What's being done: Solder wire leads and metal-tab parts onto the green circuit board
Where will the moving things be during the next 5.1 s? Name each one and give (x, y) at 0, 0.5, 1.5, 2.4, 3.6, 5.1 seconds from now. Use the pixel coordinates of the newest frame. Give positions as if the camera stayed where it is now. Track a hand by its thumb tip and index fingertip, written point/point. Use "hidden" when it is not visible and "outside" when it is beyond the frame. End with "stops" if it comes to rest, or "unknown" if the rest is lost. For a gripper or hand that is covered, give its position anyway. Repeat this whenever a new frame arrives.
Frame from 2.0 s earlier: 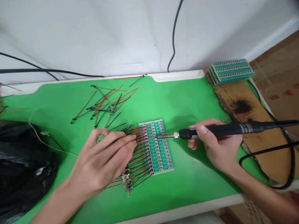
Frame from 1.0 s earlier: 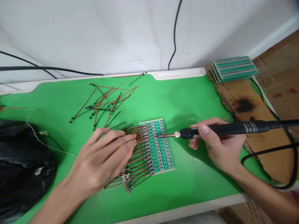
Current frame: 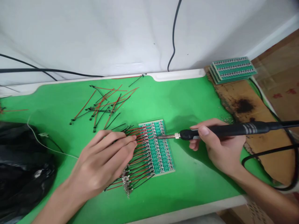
black soldering iron: (221, 131) (221, 131) (227, 132) (243, 135) (229, 117) (221, 124)
red and black wire lead with metal tab: hidden hidden hidden hidden (106, 100) (142, 132)
left hand: (131, 148)/(137, 146) (131, 148)/(137, 146) (133, 148)/(136, 148) (139, 138)/(132, 123) (110, 97)/(104, 101) (136, 140)/(142, 136)
right hand: (195, 125)/(193, 131) (195, 126)/(193, 131) (200, 128)/(196, 134) (215, 129)/(206, 134) (209, 110)/(199, 119) (194, 119)/(192, 126)

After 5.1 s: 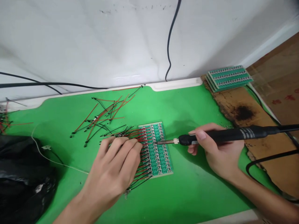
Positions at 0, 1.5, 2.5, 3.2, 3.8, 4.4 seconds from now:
left hand: (137, 151)/(142, 148) (138, 155)/(141, 147) (138, 155)/(141, 148) (139, 155)/(142, 148) (139, 155)/(143, 148) (122, 144)/(126, 142)

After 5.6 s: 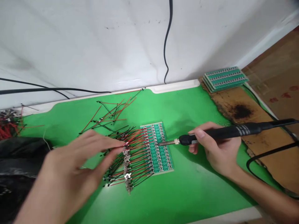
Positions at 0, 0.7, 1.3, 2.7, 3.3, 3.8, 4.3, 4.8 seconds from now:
red and black wire lead with metal tab: (125, 144) (137, 144) stops
left hand: (118, 151)/(126, 148) (129, 152)/(135, 152) stops

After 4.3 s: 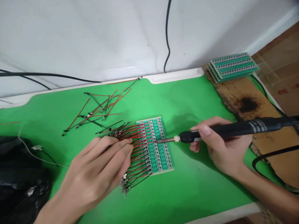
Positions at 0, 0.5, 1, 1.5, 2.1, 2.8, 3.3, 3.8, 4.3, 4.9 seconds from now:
black soldering iron: (224, 130) (229, 133) (235, 137) (237, 140) (239, 136) (228, 133) stops
red and black wire lead with metal tab: (77, 117) (77, 117) hidden hidden (111, 136) (132, 150) stops
left hand: (126, 153)/(133, 150) (126, 153)/(133, 149) (87, 131)/(89, 129) unknown
right hand: (196, 125)/(194, 132) (198, 128)/(197, 134) (203, 132)/(200, 137) (204, 133)/(201, 139) (205, 130)/(201, 137) (197, 128)/(196, 135) stops

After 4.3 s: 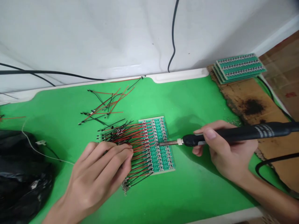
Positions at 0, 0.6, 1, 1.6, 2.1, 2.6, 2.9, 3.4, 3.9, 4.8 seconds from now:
black soldering iron: (230, 135) (230, 135) (230, 135) (229, 135) (232, 135) (241, 136) (247, 140) (251, 143) (250, 140) (235, 136)
red and black wire lead with metal tab: (95, 111) (95, 111) (95, 111) (95, 111) (95, 111) (95, 111) (95, 111) (95, 111) (100, 109) (139, 150)
left hand: (128, 156)/(132, 153) (126, 156)/(132, 153) (126, 156)/(132, 154) (127, 155)/(133, 153) (128, 155)/(134, 153) (140, 166)/(143, 148) (152, 168)/(147, 142) (85, 114)/(83, 112) (101, 111)/(98, 112) (130, 154)/(142, 150)
right hand: (199, 128)/(198, 136) (199, 128)/(199, 136) (198, 128)/(199, 136) (199, 128)/(199, 135) (201, 129)/(200, 137) (208, 129)/(205, 137) (215, 132)/(210, 140) (214, 134)/(210, 142) (213, 133)/(209, 141) (201, 129)/(199, 137)

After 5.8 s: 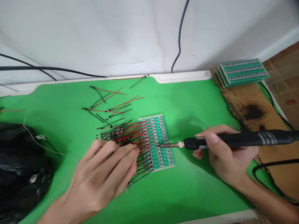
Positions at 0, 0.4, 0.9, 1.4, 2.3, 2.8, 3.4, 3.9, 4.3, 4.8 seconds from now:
black soldering iron: (232, 140) (232, 140) (232, 140) (232, 140) (231, 140) (231, 141) (231, 140) (231, 141) (234, 142) (238, 142)
right hand: (201, 133)/(199, 140) (201, 132)/(200, 139) (201, 133)/(198, 139) (201, 133)/(198, 138) (201, 133)/(198, 138) (202, 133)/(199, 138) (202, 132)/(199, 138) (201, 133)/(200, 138) (205, 134)/(201, 140) (207, 135)/(203, 141)

